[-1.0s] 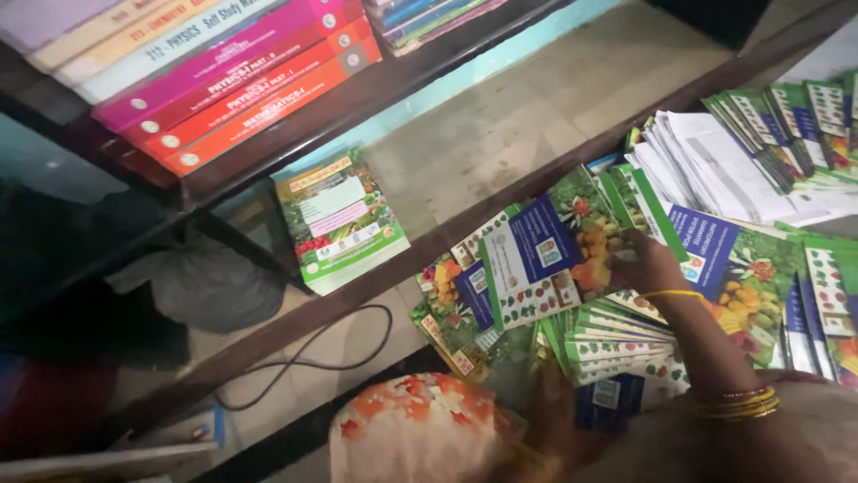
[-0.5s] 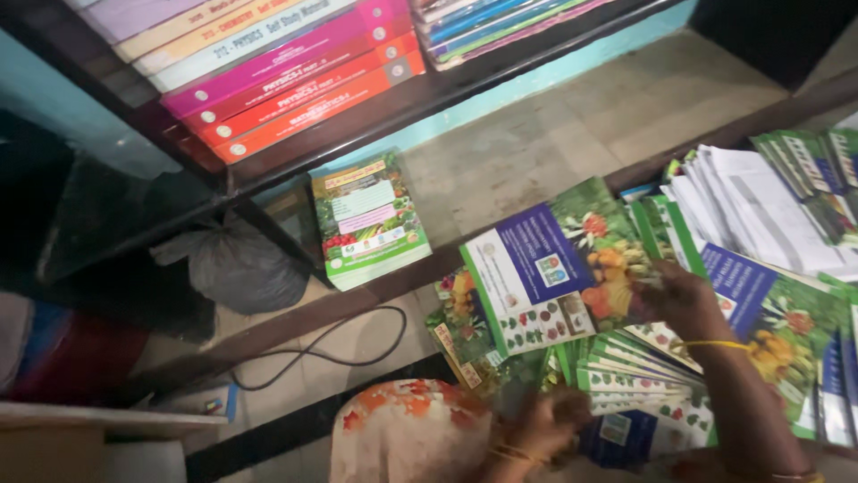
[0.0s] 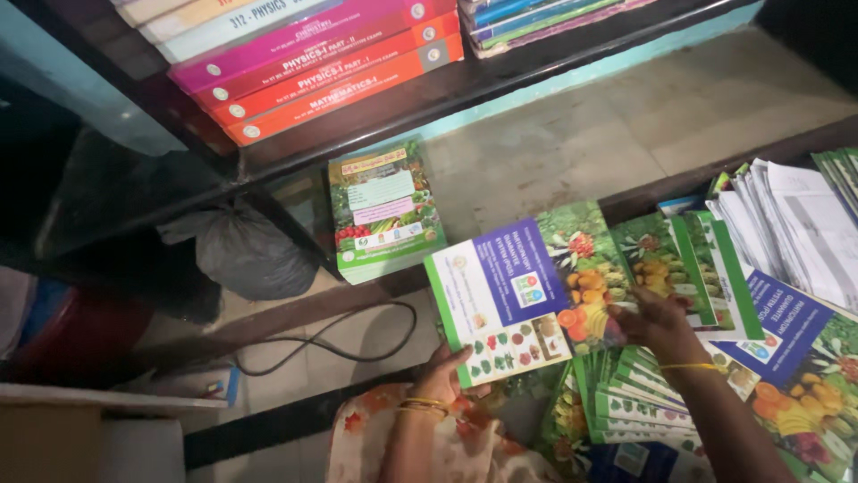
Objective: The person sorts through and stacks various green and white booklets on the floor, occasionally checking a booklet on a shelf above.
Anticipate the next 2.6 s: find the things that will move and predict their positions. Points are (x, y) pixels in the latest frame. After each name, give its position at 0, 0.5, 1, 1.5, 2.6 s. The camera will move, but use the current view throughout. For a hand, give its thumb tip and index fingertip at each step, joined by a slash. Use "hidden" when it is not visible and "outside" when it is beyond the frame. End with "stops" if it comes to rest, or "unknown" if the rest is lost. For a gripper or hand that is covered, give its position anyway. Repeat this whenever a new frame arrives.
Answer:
green booklet with fruit and vegetable covers: (530, 293) (524, 278) (550, 296) (569, 325) (508, 322)
left hand: (467, 356)/(472, 331) (473, 342)/(474, 322) (447, 331)/(444, 315) (602, 414)/(569, 355) (430, 323)/(425, 293)
right hand: (630, 317)/(630, 291) (591, 326)/(582, 325) (603, 325)/(602, 329) (550, 381)/(542, 328) (598, 349)/(600, 323)

